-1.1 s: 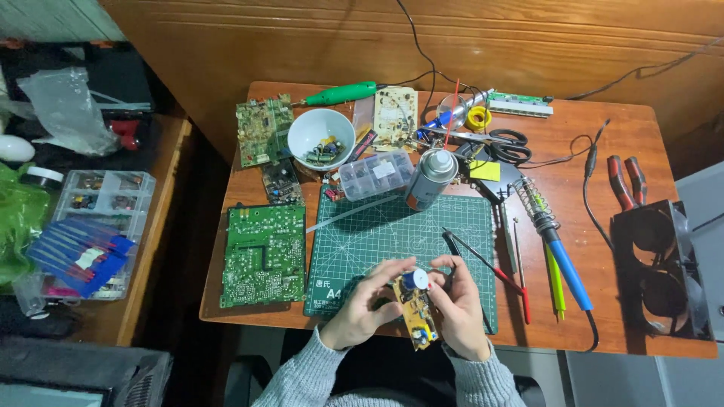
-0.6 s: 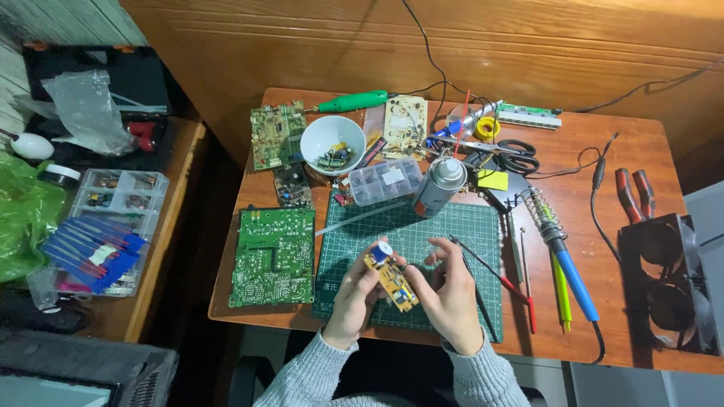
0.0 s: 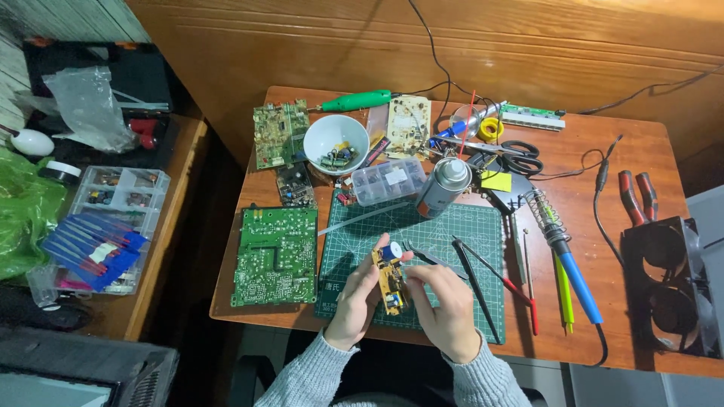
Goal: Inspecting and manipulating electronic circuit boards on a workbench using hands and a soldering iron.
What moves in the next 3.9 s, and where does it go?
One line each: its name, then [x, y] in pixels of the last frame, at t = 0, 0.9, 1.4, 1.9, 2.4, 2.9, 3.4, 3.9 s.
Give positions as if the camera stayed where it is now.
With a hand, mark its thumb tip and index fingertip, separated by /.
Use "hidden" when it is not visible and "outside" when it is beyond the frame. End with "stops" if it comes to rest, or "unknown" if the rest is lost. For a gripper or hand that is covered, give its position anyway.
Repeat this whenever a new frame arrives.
left hand: [376, 267]/[385, 234] [381, 272]/[394, 239] [390, 281]/[391, 241] [391, 278]/[399, 244] [388, 276]/[397, 245] [382, 272]/[395, 245] [382, 273]/[396, 247] [395, 286]/[394, 249]

